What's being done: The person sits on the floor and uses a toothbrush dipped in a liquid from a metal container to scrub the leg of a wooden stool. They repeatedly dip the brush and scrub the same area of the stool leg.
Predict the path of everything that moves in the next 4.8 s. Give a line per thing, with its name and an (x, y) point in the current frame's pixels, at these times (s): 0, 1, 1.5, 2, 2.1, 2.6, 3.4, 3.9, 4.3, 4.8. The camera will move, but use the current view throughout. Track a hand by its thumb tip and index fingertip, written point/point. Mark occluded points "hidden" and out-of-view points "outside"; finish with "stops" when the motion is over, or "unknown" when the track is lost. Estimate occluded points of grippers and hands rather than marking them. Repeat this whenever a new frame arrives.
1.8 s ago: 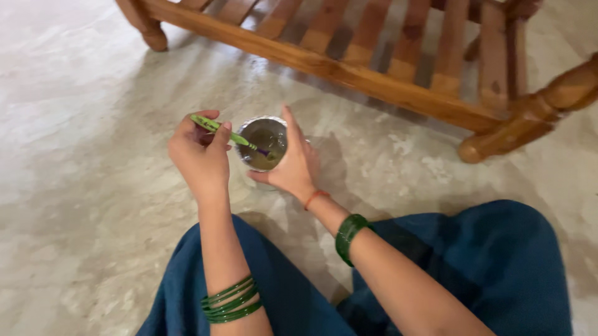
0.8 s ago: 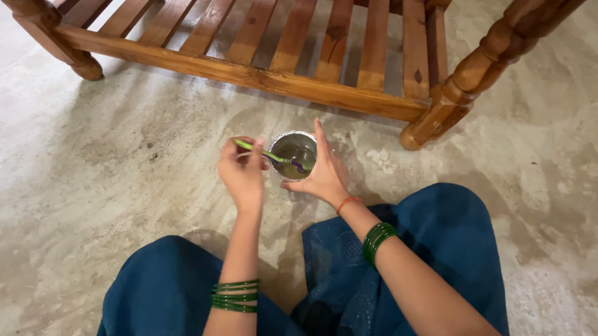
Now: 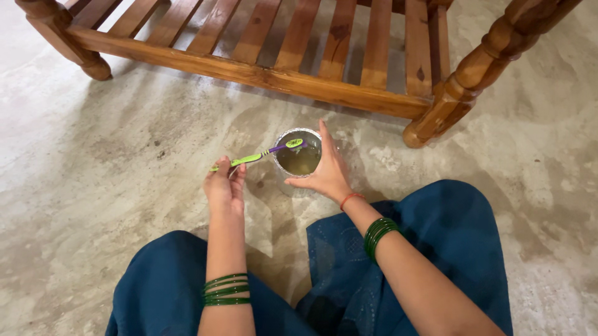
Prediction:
green and purple toothbrush: (258, 156) (250, 166) (279, 150) (399, 114) (414, 92) (425, 76) (413, 86) (397, 92) (402, 98) (433, 92)
left hand: (225, 159)/(225, 159) (219, 169)/(214, 171) (245, 151)/(246, 149) (371, 104)/(358, 97) (387, 80)/(375, 73) (398, 69)/(383, 64) (393, 73)/(378, 67) (373, 80)/(361, 75) (384, 82)/(371, 76) (420, 85)/(400, 80)
right hand: (288, 182)/(325, 119) (287, 182)/(323, 119) (396, 132)/(433, 106) (524, 87)/(492, 61) (530, 82)/(492, 56) (544, 79)/(496, 49) (539, 90)/(492, 59) (536, 92)/(487, 62) (532, 94)/(484, 65) (527, 97)/(474, 72)

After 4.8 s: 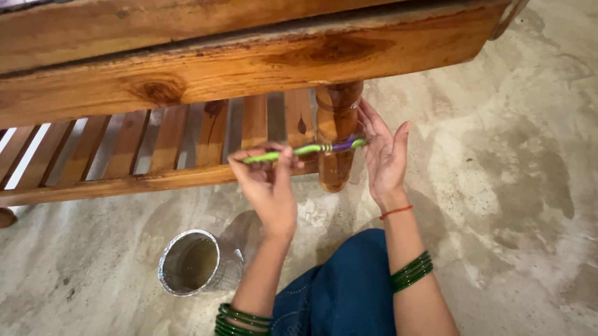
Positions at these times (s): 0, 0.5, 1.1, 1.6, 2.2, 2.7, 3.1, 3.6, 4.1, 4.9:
green and purple toothbrush: (305, 150) (311, 148) (306, 152) (294, 156) (284, 149) (284, 152) (270, 152) (287, 161) (283, 148) (282, 152)
left hand: (286, 148)/(261, 150) (298, 150)/(271, 153) (289, 155)/(263, 157) (268, 158)/(245, 160) (250, 152)/(234, 153) (251, 148)/(234, 148) (236, 155)/(218, 156) (255, 157)/(236, 157) (250, 152)/(235, 153) (256, 170)/(249, 174)

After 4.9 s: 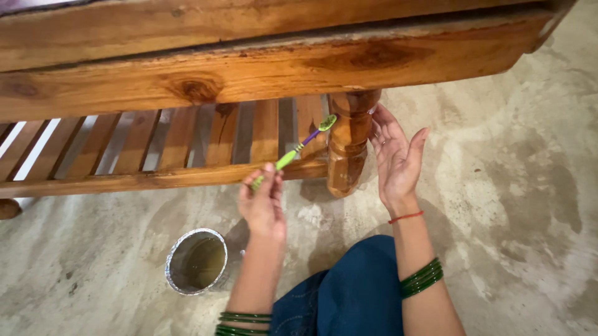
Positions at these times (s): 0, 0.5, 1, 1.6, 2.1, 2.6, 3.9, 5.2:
green and purple toothbrush: (293, 154) (305, 162) (300, 151) (288, 152) (285, 154) (285, 157) (286, 134) (305, 145)
left hand: (266, 171)/(259, 174) (285, 185)/(282, 185) (269, 155)/(258, 149) (259, 149)/(234, 139) (259, 146)/(238, 131) (258, 150)/(234, 137) (254, 143)/(238, 135) (271, 145)/(252, 135)

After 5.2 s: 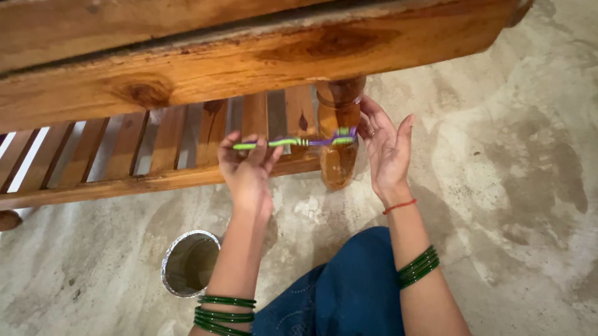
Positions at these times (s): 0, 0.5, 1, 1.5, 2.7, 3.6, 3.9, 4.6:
green and purple toothbrush: (294, 142) (315, 149) (384, 157) (371, 132) (373, 134) (381, 135) (374, 147) (375, 146)
left hand: (259, 144)/(239, 135) (290, 171)/(271, 172) (347, 161)/(302, 130) (312, 168)/(294, 113) (309, 200)/(298, 120) stops
right hand: (416, 116)/(358, 95) (398, 129)/(368, 144) (384, 135)/(374, 150) (372, 133)/(361, 151) (374, 133)/(362, 148) (383, 140)/(374, 128) (374, 150)/(366, 140) (371, 144)/(367, 134)

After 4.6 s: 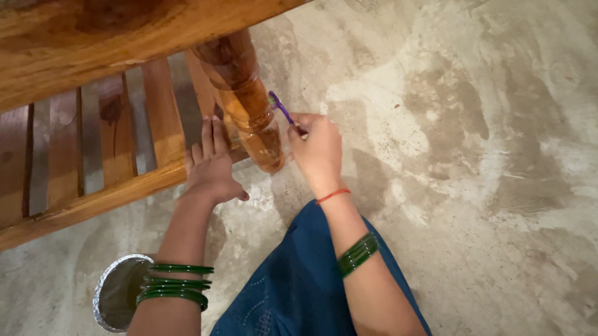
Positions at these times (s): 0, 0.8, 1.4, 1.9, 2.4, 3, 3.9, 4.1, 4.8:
green and purple toothbrush: (295, 127) (305, 129) (306, 129) (298, 130) (299, 132) (311, 114) (277, 156) (281, 168) (262, 171)
right hand: (291, 127)/(286, 116) (309, 135)/(301, 123) (306, 131)/(300, 120) (299, 134)/(292, 126) (296, 131)/(292, 126) (311, 113)/(302, 104) (279, 132)/(272, 134) (284, 144)/(277, 148) (270, 157)/(265, 156)

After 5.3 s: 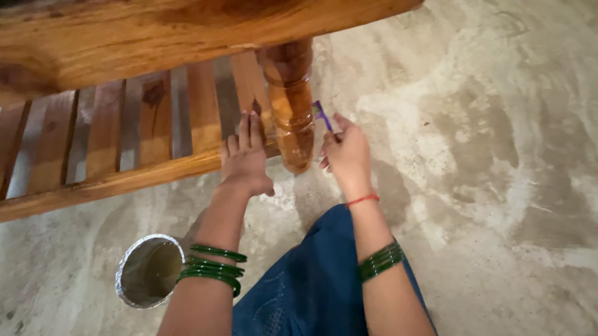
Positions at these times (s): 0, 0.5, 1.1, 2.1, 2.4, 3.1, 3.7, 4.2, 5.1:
green and purple toothbrush: (334, 135) (327, 112) (337, 127) (274, 172) (286, 175) (300, 183) (305, 180) (272, 155) (253, 144)
left hand: (272, 195)/(250, 114) (273, 194)/(252, 113) (272, 194)/(251, 114) (277, 207)/(268, 182) (299, 206)/(285, 181) (320, 202)/(303, 175) (329, 195)/(311, 171) (279, 181)/(273, 158) (240, 181)/(245, 149)
right hand: (329, 134)/(334, 113) (323, 116)/(317, 98) (332, 127)/(326, 111) (360, 116)/(338, 98) (363, 111)/(324, 95) (370, 110)/(333, 94) (371, 109)/(334, 95) (371, 107)/(331, 93) (371, 109)/(334, 96)

